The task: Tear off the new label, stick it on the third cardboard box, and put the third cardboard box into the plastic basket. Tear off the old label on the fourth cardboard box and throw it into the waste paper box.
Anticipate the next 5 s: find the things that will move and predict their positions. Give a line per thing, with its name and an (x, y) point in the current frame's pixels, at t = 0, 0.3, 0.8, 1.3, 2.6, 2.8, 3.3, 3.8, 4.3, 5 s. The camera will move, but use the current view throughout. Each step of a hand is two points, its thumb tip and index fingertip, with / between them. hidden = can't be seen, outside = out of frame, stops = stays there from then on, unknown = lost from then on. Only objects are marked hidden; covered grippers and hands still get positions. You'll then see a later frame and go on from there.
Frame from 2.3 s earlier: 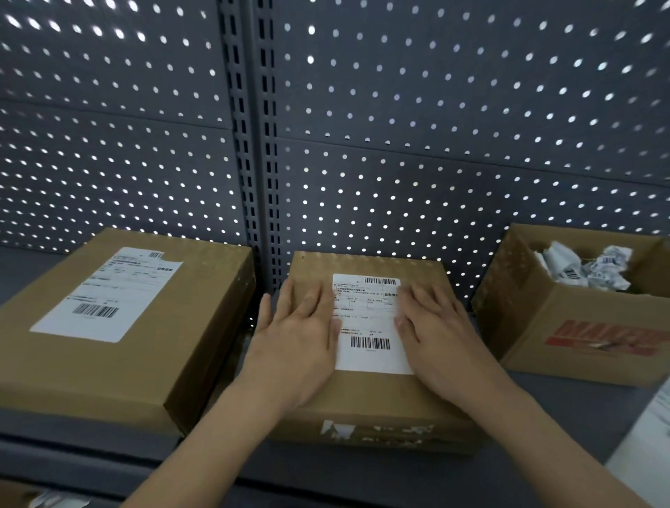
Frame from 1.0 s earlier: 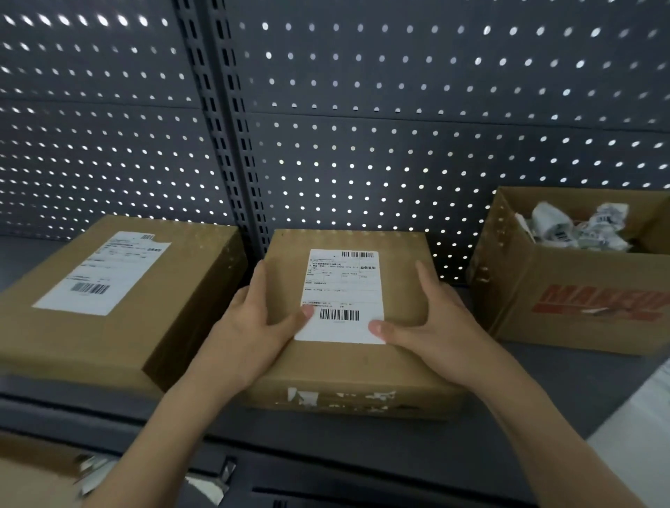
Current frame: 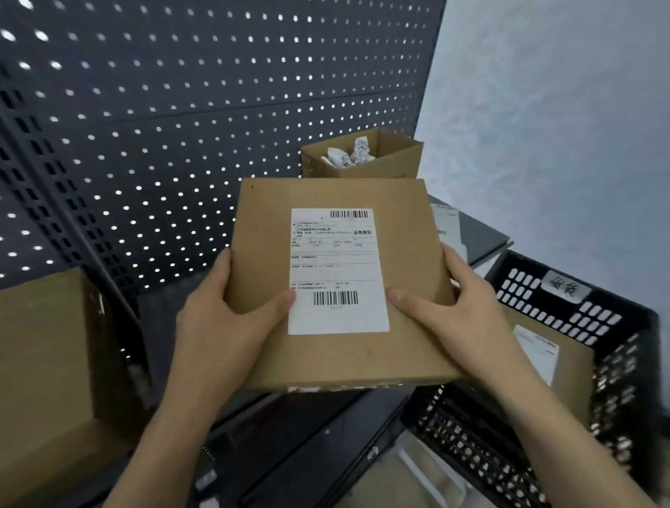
cardboard box with white label and scuffed side: (340, 283) (481, 302) (600, 348) (570, 340) (546, 350) (546, 350) (536, 346) (536, 346) (536, 346) hidden
cardboard box with torn old label: (52, 382) (52, 382) (52, 382) (52, 382) (52, 382) (52, 382) (52, 382) (52, 382) (52, 382) outside
left hand: (294, 290)/(226, 235) (447, 295)/(394, 235) (573, 325)/(534, 280) (548, 307)/(521, 277) (527, 327)/(498, 296) (525, 327)/(495, 296) (556, 311)/(547, 294) (512, 312)/(485, 297) (203, 407)/(157, 376) outside
right hand: (393, 290)/(420, 238) (552, 322)/(586, 280) outside (609, 348)/(652, 350) (575, 357)/(610, 363) (577, 357)/(620, 361) (603, 339)/(621, 323) (561, 322)/(548, 299) (335, 348)/(319, 300) (22, 408)/(53, 336)

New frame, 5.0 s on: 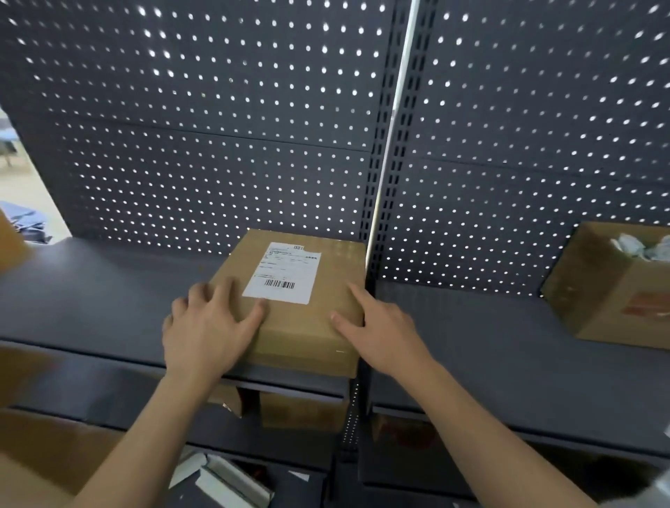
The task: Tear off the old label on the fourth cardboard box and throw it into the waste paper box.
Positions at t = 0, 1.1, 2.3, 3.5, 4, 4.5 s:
cardboard box with torn old label: (291, 299) (448, 318) (478, 320) (468, 328) stops
left hand: (263, 300)/(232, 288) (422, 322)/(390, 300) (430, 279)/(421, 270) (453, 261)/(455, 262) (449, 263)/(452, 263) (450, 263)/(449, 262)
right hand: (333, 310)/(352, 279) (495, 328)/(504, 302) (528, 290)/(522, 281) (488, 271)/(483, 274) stops

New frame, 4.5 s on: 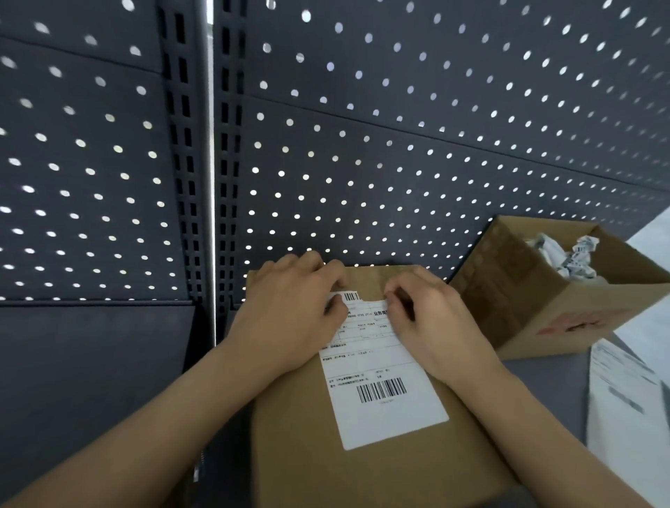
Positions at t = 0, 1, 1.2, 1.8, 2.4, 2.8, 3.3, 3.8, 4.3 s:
right hand: (393, 296)/(388, 300) (392, 303)/(392, 303) (395, 304)/(388, 301) (392, 306)/(391, 303) (384, 307)/(393, 313) (393, 303)/(389, 298) (393, 301)/(392, 303) stops

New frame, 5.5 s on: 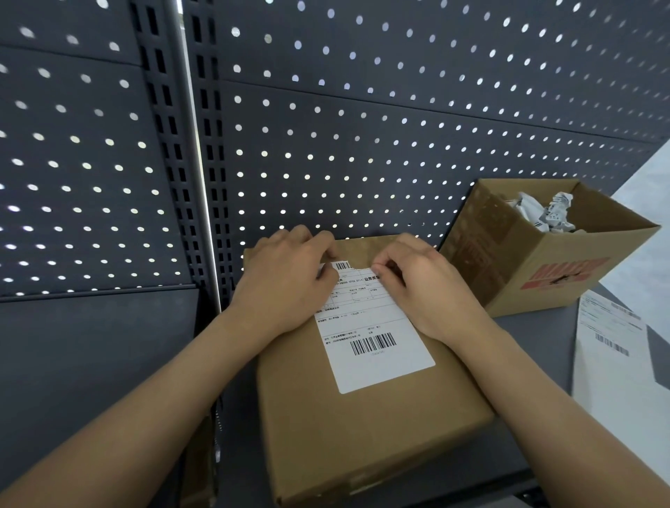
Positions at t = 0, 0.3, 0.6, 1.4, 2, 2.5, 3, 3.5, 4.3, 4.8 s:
right hand: (379, 266)/(378, 272) (377, 270)/(381, 275) (379, 268)/(379, 274) (384, 279)/(380, 278) (387, 283)/(380, 283) (393, 281)/(388, 287) (393, 285)/(382, 273) (385, 307)/(376, 293) (406, 299)/(390, 302) (408, 297)/(393, 304)

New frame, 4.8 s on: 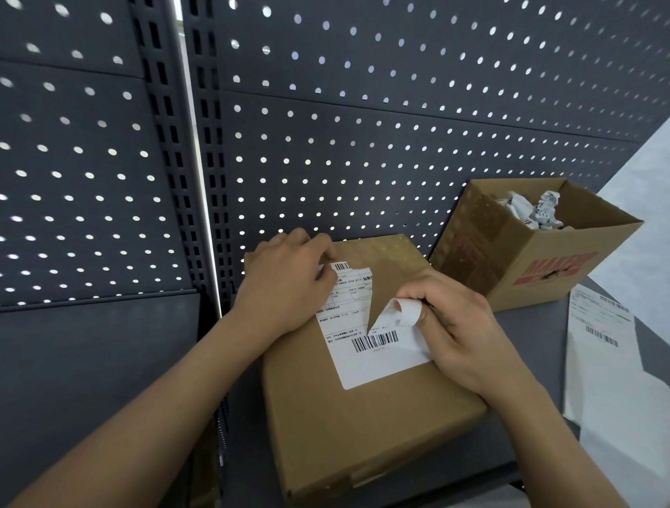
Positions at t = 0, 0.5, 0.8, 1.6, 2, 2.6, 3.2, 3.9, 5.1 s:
piece of old white shipping label: (398, 328) (402, 330) (405, 331) (413, 337) (424, 320) (406, 233) (413, 243) hidden (385, 267)
right hand: (407, 296)/(392, 302) (411, 298)/(399, 305) (414, 295)/(403, 302) (427, 299)/(414, 303) (449, 271)/(435, 278) (411, 232)/(394, 226) (372, 230)/(399, 258) (399, 249)/(370, 236) (372, 265)/(365, 263)

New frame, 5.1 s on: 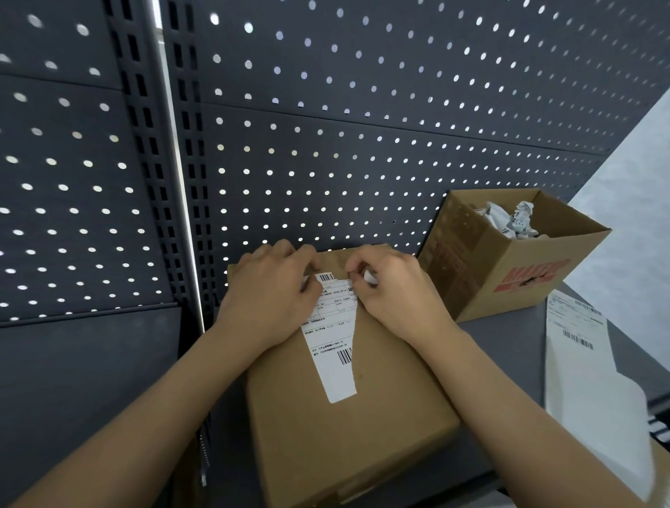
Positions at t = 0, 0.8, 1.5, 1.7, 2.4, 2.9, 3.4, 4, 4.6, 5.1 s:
right hand: (357, 275)/(350, 273) (356, 275)/(355, 280) (362, 275)/(361, 282) (364, 279)/(362, 284) (365, 276)/(355, 273) (354, 281)/(351, 281) (352, 269)/(362, 269) (357, 271)/(356, 274) (349, 280)/(345, 278) (351, 278)/(350, 281)

